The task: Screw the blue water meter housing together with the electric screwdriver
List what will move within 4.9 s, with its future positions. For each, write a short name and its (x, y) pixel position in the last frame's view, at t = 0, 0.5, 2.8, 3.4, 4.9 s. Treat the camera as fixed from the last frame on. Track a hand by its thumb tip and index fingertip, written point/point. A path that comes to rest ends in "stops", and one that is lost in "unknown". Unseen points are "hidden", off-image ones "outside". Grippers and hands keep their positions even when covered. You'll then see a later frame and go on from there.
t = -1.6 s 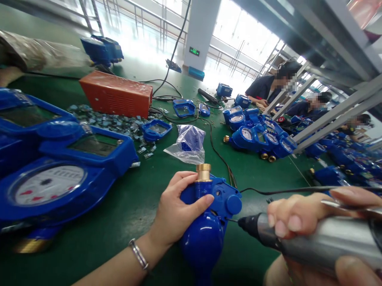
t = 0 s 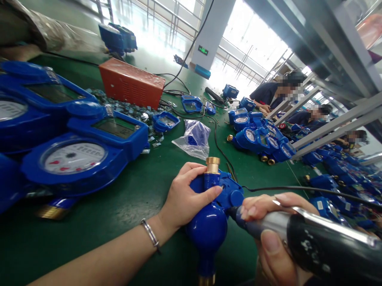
silver and black electric screwdriver: (281, 229) (281, 236) (291, 182) (294, 190) (289, 183)
blue water meter with brass fitting: (211, 210) (213, 212) (214, 200) (214, 201) hidden
right hand: (267, 235)/(285, 204) (266, 239)/(289, 211) (281, 177)/(296, 161) (283, 185)/(302, 169) (278, 182)/(300, 165)

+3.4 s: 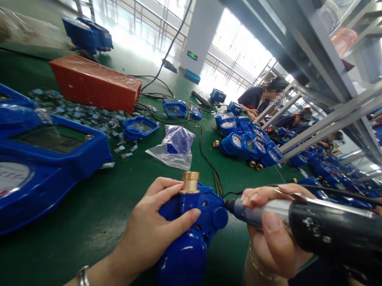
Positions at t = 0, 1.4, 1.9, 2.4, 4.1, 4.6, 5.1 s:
silver and black electric screwdriver: (282, 216) (269, 209) (251, 197) (277, 210) (224, 182) stops
blue water meter with brass fitting: (189, 232) hidden hidden (195, 218) hidden (177, 208) (196, 209)
right hand: (268, 214)/(289, 192) (262, 209)/(286, 187) (245, 189)/(260, 177) (272, 211)/(302, 188) (227, 189)/(225, 167) (210, 217)/(219, 177) (225, 224)/(224, 183)

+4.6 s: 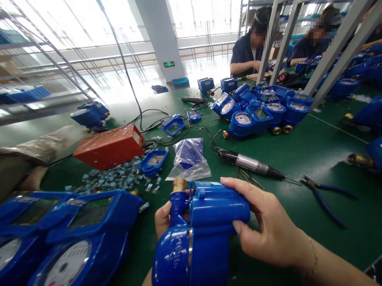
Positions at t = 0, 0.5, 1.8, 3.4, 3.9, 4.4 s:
blue water meter with brass fitting: (197, 232) (202, 240) (199, 252) outside outside (252, 258)
right hand: (235, 227)/(223, 183) (240, 247)/(231, 187) (217, 261)/(213, 206) unknown

